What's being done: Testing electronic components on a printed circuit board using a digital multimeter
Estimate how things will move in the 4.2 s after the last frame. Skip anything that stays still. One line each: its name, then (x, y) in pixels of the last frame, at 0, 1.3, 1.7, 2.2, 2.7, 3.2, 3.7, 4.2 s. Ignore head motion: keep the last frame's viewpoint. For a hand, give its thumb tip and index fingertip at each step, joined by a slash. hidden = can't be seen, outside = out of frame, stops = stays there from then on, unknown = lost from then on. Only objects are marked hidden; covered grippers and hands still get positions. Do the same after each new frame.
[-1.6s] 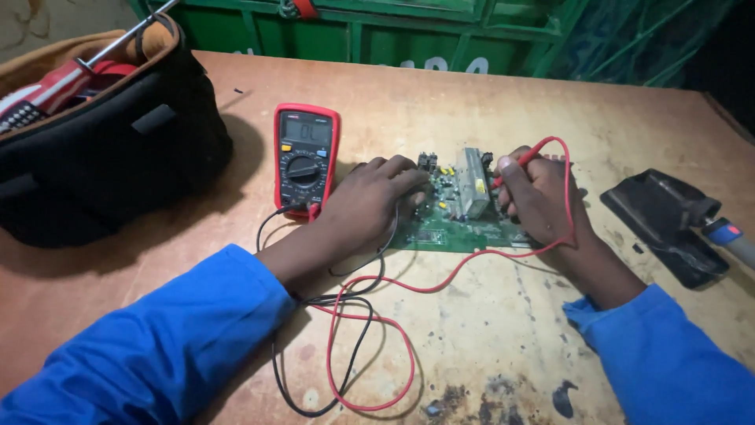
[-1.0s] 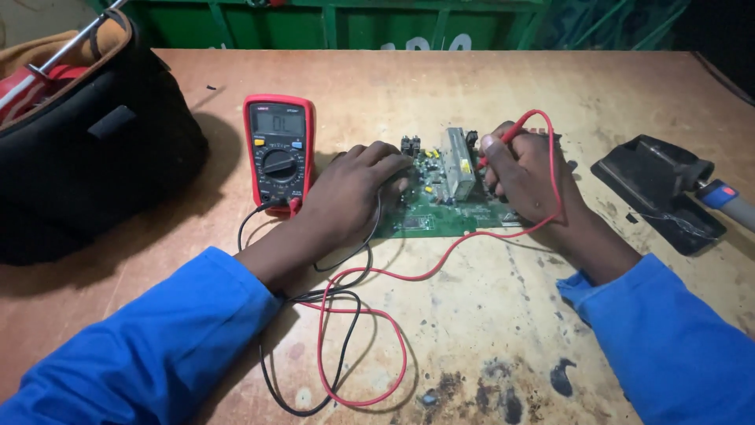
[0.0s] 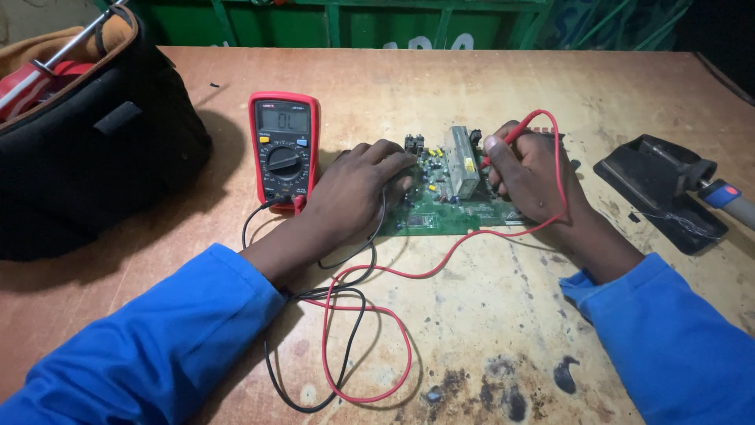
red multimeter probe with lead: (510, 138) (508, 139) (507, 139) (509, 139) (577, 100) (581, 102) (556, 118) (553, 120)
black multimeter probe with lead: (385, 194) (384, 193) (384, 194) (384, 193) (384, 194) (378, 187) (378, 186) (374, 171)
left hand: (406, 180)/(416, 163) (407, 180)/(414, 163) (407, 181)/(415, 164) (408, 182)/(414, 164) (406, 180)/(413, 166) (407, 172)/(412, 161) (407, 173)/(413, 162) (400, 161)/(406, 159)
right hand: (494, 136)/(482, 158) (493, 140)/(480, 160) (491, 141)/(481, 161) (490, 142)/(480, 161) (562, 88)/(552, 112) (567, 87)/(557, 113) (533, 115)/(529, 136) (531, 115)/(526, 148)

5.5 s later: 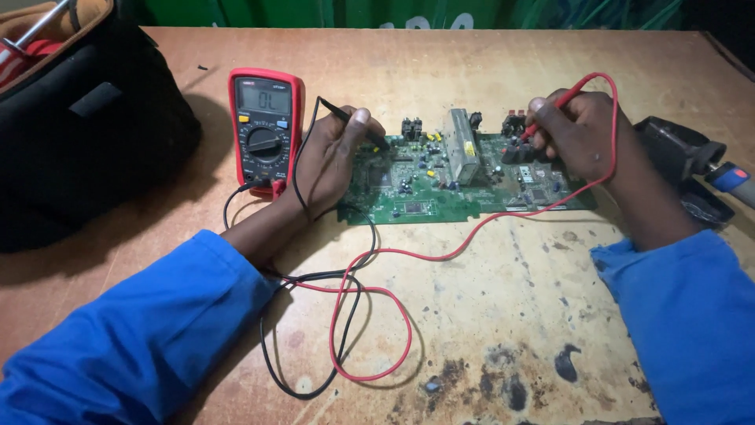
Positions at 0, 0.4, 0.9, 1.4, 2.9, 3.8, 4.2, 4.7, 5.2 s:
left hand: (361, 110)/(386, 140) (372, 120)/(381, 137) (376, 119)/(379, 136) (376, 122)/(379, 136) (376, 125)/(379, 138) (371, 118)/(373, 127) (355, 109)/(366, 112) (377, 122)/(375, 128) (381, 126)/(377, 135)

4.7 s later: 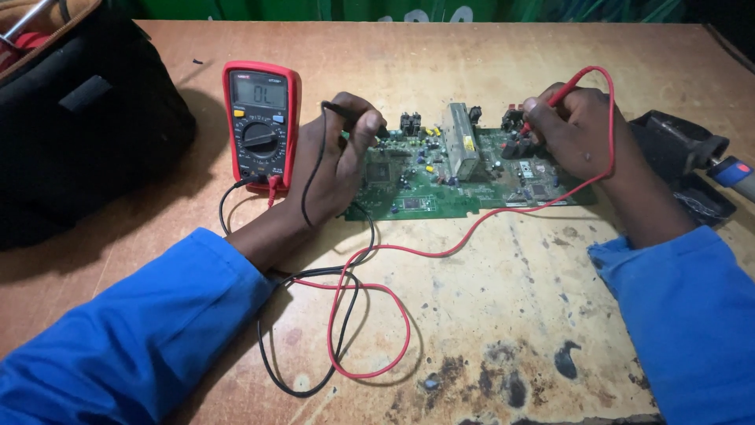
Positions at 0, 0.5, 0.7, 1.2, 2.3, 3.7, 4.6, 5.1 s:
red multimeter probe with lead: (551, 100) (551, 101) (551, 101) (550, 102) (550, 102) (551, 102) (591, 78) (567, 110)
left hand: (374, 116)/(371, 122) (378, 120)/(373, 129) (379, 119)/(374, 130) (379, 119)/(374, 131) stops
right hand: (531, 103)/(537, 138) (531, 102)/(538, 140) (529, 102)/(537, 139) (528, 103)/(539, 142) (528, 103)/(536, 140) (524, 107)/(529, 138) (565, 78)/(552, 96) (543, 116)/(546, 117)

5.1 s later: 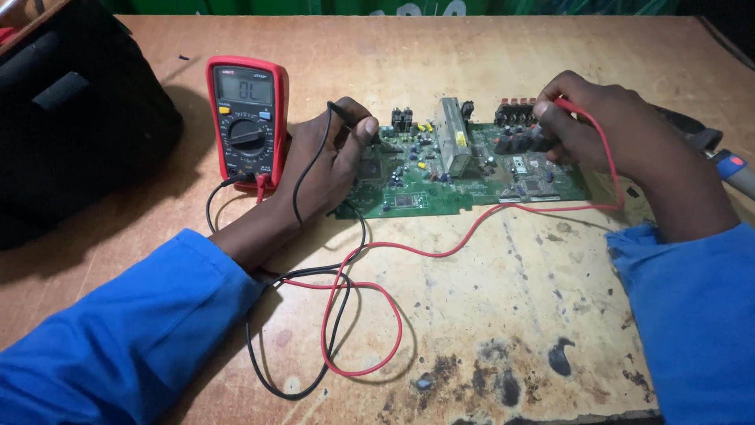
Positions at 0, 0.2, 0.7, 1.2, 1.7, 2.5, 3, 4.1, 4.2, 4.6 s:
red multimeter probe with lead: (562, 104) (561, 106) (561, 105) (583, 81) (572, 87) (560, 89) (558, 89) (548, 167) (542, 171) (521, 169)
black multimeter probe with lead: (348, 118) (348, 119) (349, 118) (348, 117) (346, 118) (350, 117) (350, 117) (474, 214) (484, 206) (466, 178)
left hand: (373, 119)/(367, 133) (373, 120)/(367, 132) (373, 119)/(367, 131) (372, 119)/(368, 132) (370, 123)/(368, 127) (377, 120)/(371, 130) (378, 121)/(370, 131) (469, 222)/(498, 187) (477, 215)/(505, 181) (488, 194)/(471, 185)
right hand: (538, 110)/(541, 112) (538, 113)/(543, 115) (539, 106)/(542, 122) (561, 85)/(571, 89) (545, 86)/(543, 113) (540, 88)/(535, 114) (537, 92)/(533, 115) (529, 208)/(523, 184) (528, 207)/(517, 188) (487, 195)/(498, 187)

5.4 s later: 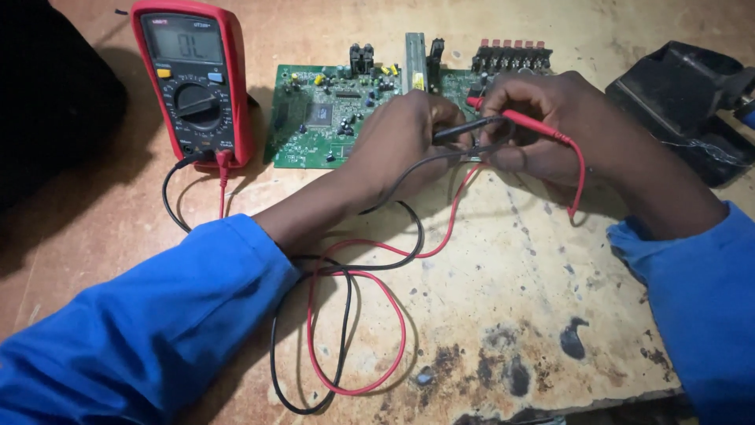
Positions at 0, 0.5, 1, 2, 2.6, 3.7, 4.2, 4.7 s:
left hand: (454, 150)/(463, 151) (457, 154)/(459, 150) (449, 150)/(464, 149) (455, 155)/(444, 150) (482, 145)/(452, 149) (462, 146)/(460, 146) (463, 165)/(455, 149) (464, 158)/(455, 146)

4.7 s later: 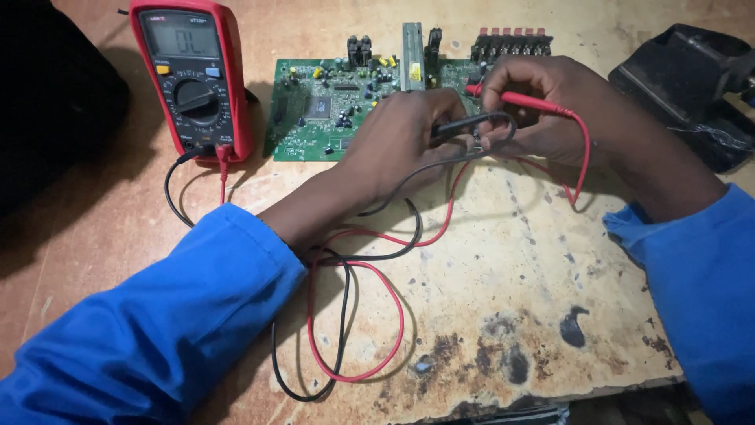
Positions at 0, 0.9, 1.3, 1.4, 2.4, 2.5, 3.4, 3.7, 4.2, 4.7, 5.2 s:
black multimeter probe with lead: (457, 124) (458, 116) (450, 118) (449, 121) (462, 127) (465, 127) (468, 117) (456, 109) (472, 124) (464, 117) (450, 121)
left hand: (463, 147)/(454, 135) (473, 138)/(456, 135) (468, 135)/(458, 131) (476, 133)/(461, 134) (479, 142)/(451, 135) (499, 145)/(445, 136) (445, 142)/(454, 135) (458, 131)/(453, 130) (475, 150)/(452, 129) (474, 133)/(450, 131) (438, 139)/(447, 135)

